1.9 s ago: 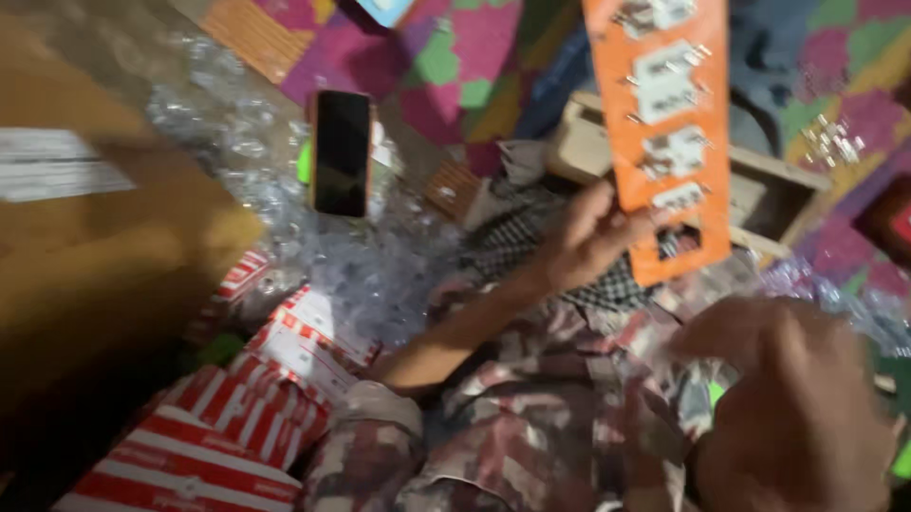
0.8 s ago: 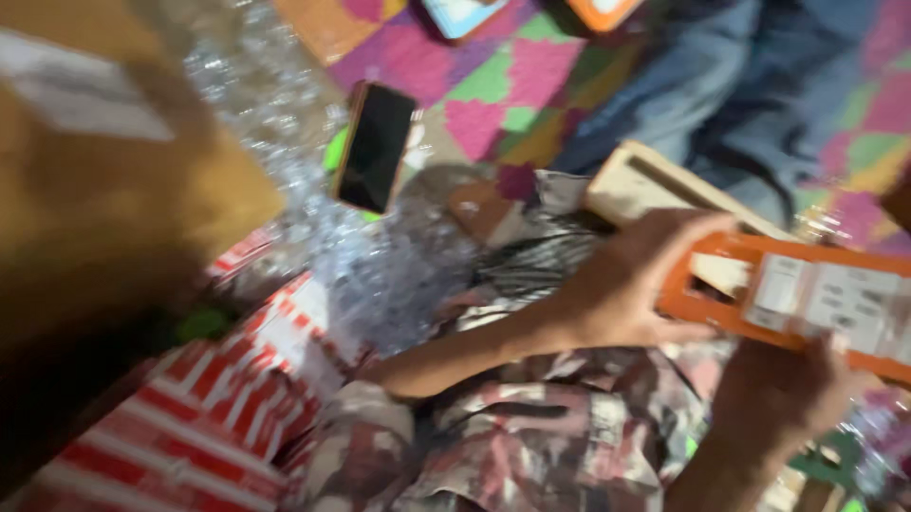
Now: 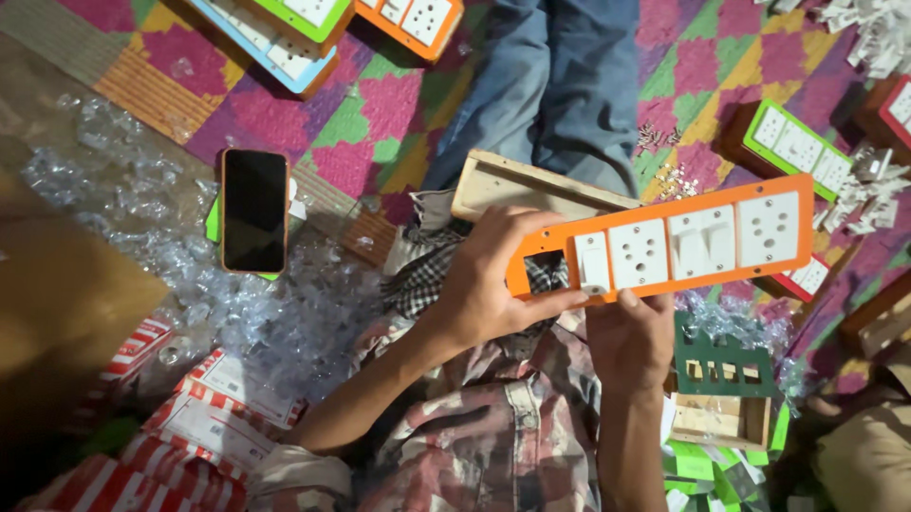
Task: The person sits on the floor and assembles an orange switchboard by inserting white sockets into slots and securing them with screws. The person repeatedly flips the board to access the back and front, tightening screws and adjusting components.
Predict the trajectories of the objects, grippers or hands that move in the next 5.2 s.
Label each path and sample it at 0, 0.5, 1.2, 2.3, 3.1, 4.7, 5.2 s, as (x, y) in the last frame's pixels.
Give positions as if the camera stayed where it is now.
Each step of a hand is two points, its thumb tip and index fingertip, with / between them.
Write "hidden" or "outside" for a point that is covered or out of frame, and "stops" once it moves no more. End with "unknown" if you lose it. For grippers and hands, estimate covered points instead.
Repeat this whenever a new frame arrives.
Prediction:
orange switchboard plate: (663, 245) (669, 234) (517, 201) (560, 211) (548, 216) stops
left hand: (585, 296)/(557, 219) (574, 321)/(553, 214) (523, 241)/(519, 220) (528, 251)/(569, 173) (534, 246)/(537, 177) (542, 251)/(550, 172) (542, 251)/(545, 170)
right hand: (627, 295)/(633, 252) (587, 303)/(620, 241) (634, 268)/(629, 237) (601, 268)/(670, 205) (605, 264)/(652, 191) unknown

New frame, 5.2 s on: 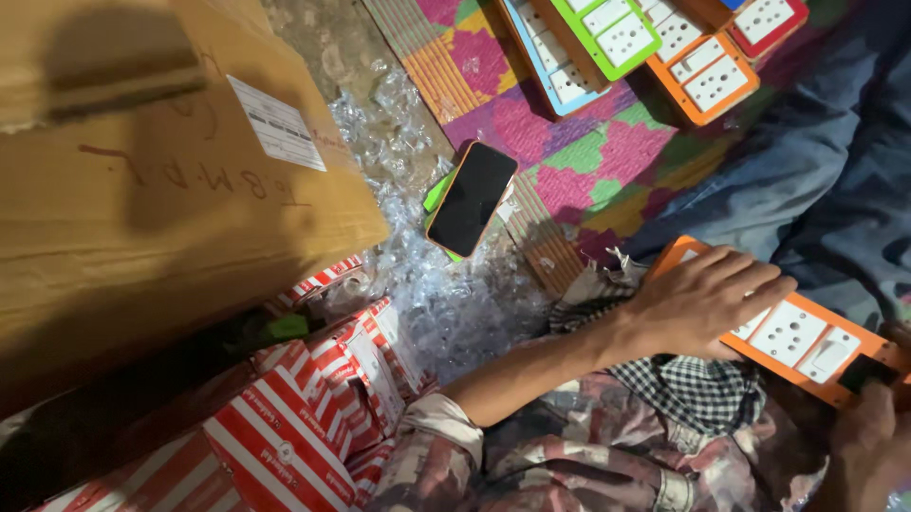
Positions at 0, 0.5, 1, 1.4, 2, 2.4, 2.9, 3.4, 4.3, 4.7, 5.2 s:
left hand: (735, 357)/(790, 280) (733, 357)/(789, 280) (736, 351)/(789, 283) (741, 343)/(792, 273) (743, 344)/(795, 275) (747, 343)/(797, 273) (752, 356)/(796, 290) (742, 357)/(792, 293) (722, 343)/(786, 280) (737, 348)/(799, 284) (779, 385)/(857, 321)
right hand: (868, 382)/(888, 338) (873, 379)/(901, 338) (875, 377)/(898, 337) (878, 365)/(901, 327) (883, 366)/(908, 327) (884, 372)/(909, 327) (861, 381)/outside (853, 415)/(852, 400) (892, 201)/outside outside outside

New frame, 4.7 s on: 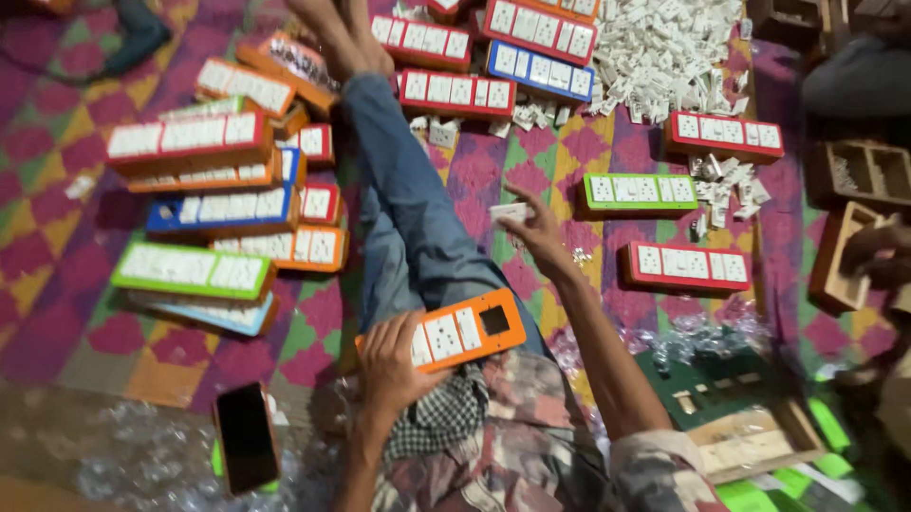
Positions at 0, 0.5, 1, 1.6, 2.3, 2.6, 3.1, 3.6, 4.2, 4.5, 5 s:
orange switchboard plate: (441, 336) (445, 338) (443, 339) (433, 348) (435, 375) (446, 381) (470, 366) (452, 361) (424, 374) (426, 373) (418, 375)
white socket module: (510, 213) (511, 320) (494, 335) (473, 337) (474, 348) (487, 354) (468, 347) (431, 352) (421, 341) (424, 342) (411, 345)
left hand: (450, 363)/(422, 309) (480, 361)/(457, 301) (480, 368)/(456, 308) (456, 346)/(447, 314) (462, 392)/(438, 330) (470, 400)/(446, 338) (484, 357)/(473, 332) (466, 352)/(455, 331) (460, 378)/(429, 326) (461, 379)/(431, 326) (456, 380)/(423, 328)
right hand: (495, 219)/(503, 182) (543, 315)/(536, 297) (540, 331)/(543, 315) (525, 335)/(538, 340) (524, 353)/(528, 369) (542, 350)/(556, 367) (510, 340)/(515, 316) (565, 232)/(568, 225) (517, 246)/(516, 236) (514, 247)/(516, 242) (536, 227)/(538, 216)

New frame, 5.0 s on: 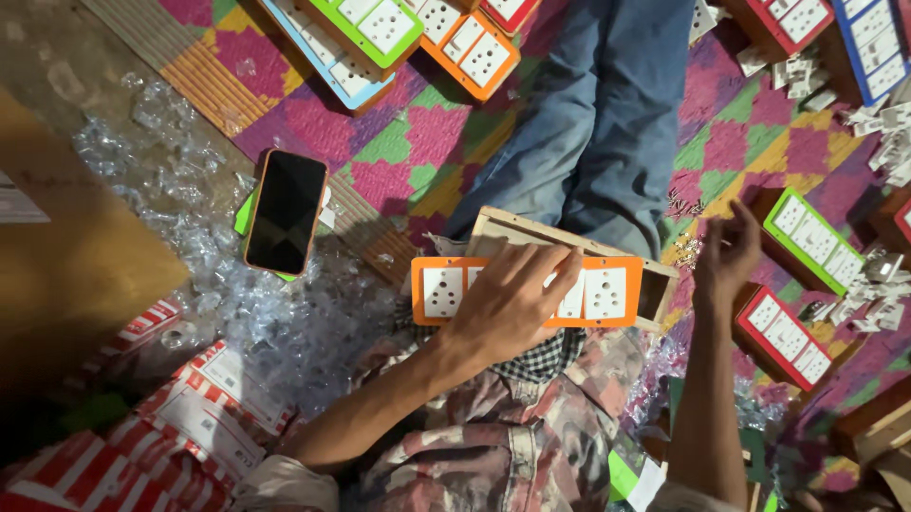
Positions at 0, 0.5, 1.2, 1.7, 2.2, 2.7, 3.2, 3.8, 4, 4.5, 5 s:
orange switchboard plate: (527, 292) (528, 301) (538, 311) (534, 313) (533, 307) (537, 314) (550, 322) (543, 316) (540, 312) (548, 300) (548, 301)
white socket module: (605, 293) (621, 313) (631, 320) (629, 317) (627, 309) (629, 328) (627, 335) (563, 239) (560, 238) (566, 227) (567, 229)
left hand: (557, 321)/(576, 256) (563, 328)/(604, 292) (577, 328)/(608, 298) (584, 340)/(607, 296) (583, 329)/(609, 294) (578, 330)/(630, 309) (578, 379)/(624, 313) (536, 287)/(578, 261) (534, 275)/(576, 259) (498, 243)/(581, 245) (499, 241)/(583, 250)
right hand: (713, 211)/(723, 201) (712, 319)/(721, 308) (640, 314)/(655, 311) (640, 314)/(657, 304) (636, 304)/(646, 300) (634, 306)/(680, 288) (856, 371)/(841, 350) (678, 259)/(689, 258) (680, 258)/(690, 262) (734, 273)/(729, 278) (606, 249)/(613, 234)

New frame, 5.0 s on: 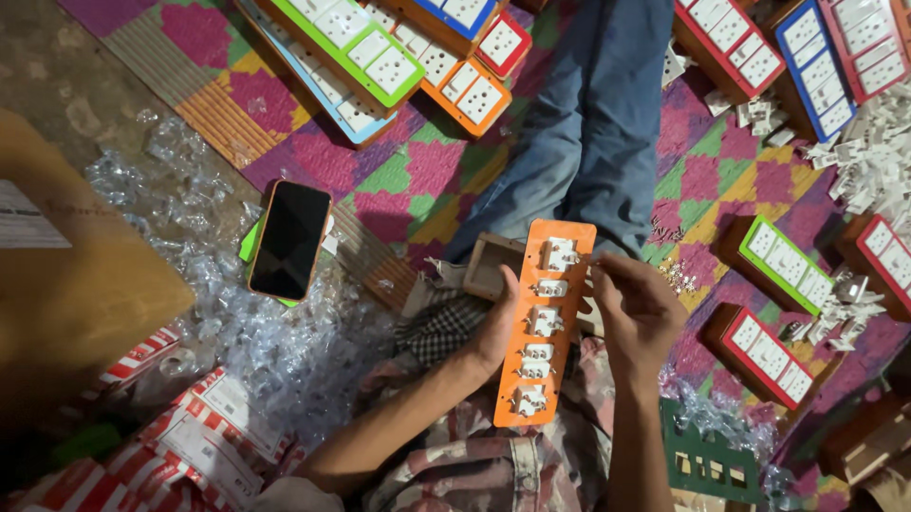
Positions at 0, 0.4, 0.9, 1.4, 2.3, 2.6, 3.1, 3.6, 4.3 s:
orange switchboard plate: (545, 323) (545, 322) (544, 324) (542, 324) (542, 326) (534, 325) (531, 312) (529, 321) (534, 325)
white socket module: (561, 255) (560, 255) (558, 255) (556, 255) (558, 256) (549, 251) (545, 241) (544, 248) (548, 255)
left hand: (498, 267)/(577, 274) (502, 267)/(574, 276) (502, 265)/(575, 280) (501, 263)/(573, 278) (502, 265)/(571, 277) (500, 264)/(560, 266) (501, 248)/(559, 262) (498, 255)/(558, 272) (501, 259)/(565, 275)
right hand: (598, 273)/(604, 259) (584, 268)/(588, 256) (583, 266)/(587, 253) (585, 263)/(590, 253) (579, 288)/(587, 274) (575, 271)/(587, 253) (581, 261)/(590, 242) (587, 272)/(588, 248) (573, 267)/(585, 251)

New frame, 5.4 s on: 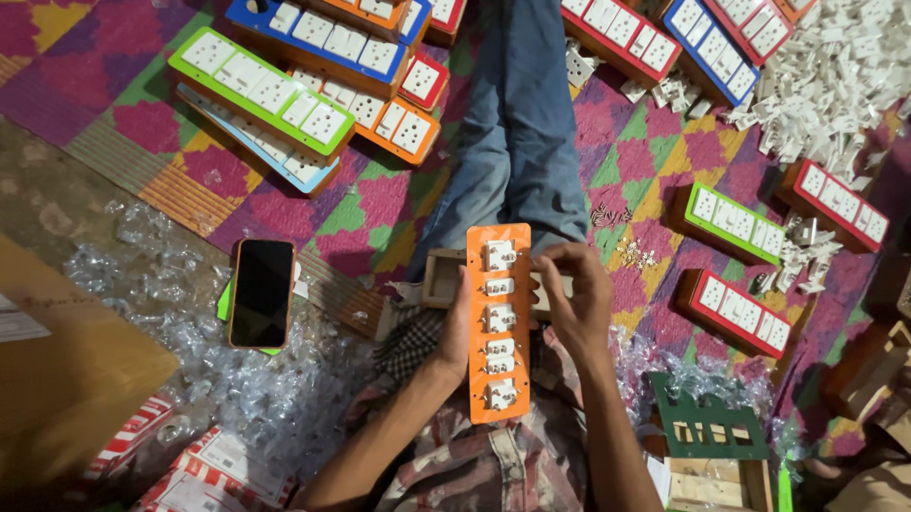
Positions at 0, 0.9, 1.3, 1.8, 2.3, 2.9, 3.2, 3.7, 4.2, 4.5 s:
orange switchboard plate: (500, 323) (500, 322) (501, 322) (499, 322) (492, 323) (488, 323) (488, 324) (488, 323) (482, 323) (516, 300)
white socket module: (500, 255) (500, 256) (501, 254) (499, 255) (491, 256) (488, 257) (488, 256) (487, 256) (478, 255) (510, 246)
left hand: (457, 267)/(521, 266) (461, 270)/(518, 271) (464, 268)/(521, 273) (462, 267)/(521, 268) (453, 271)/(507, 268) (450, 271)/(503, 269) (450, 270)/(503, 269) (449, 269)/(504, 267) (445, 271)/(503, 269) (517, 291)/(475, 237)
right hand: (540, 261)/(546, 257) (524, 260)/(524, 249) (522, 260)/(524, 247) (519, 259)/(526, 246) (512, 295)/(523, 258) (508, 297)/(525, 266) (506, 294)/(523, 262) (505, 292)/(513, 268) (504, 289)/(529, 264) (528, 319)/(540, 273)

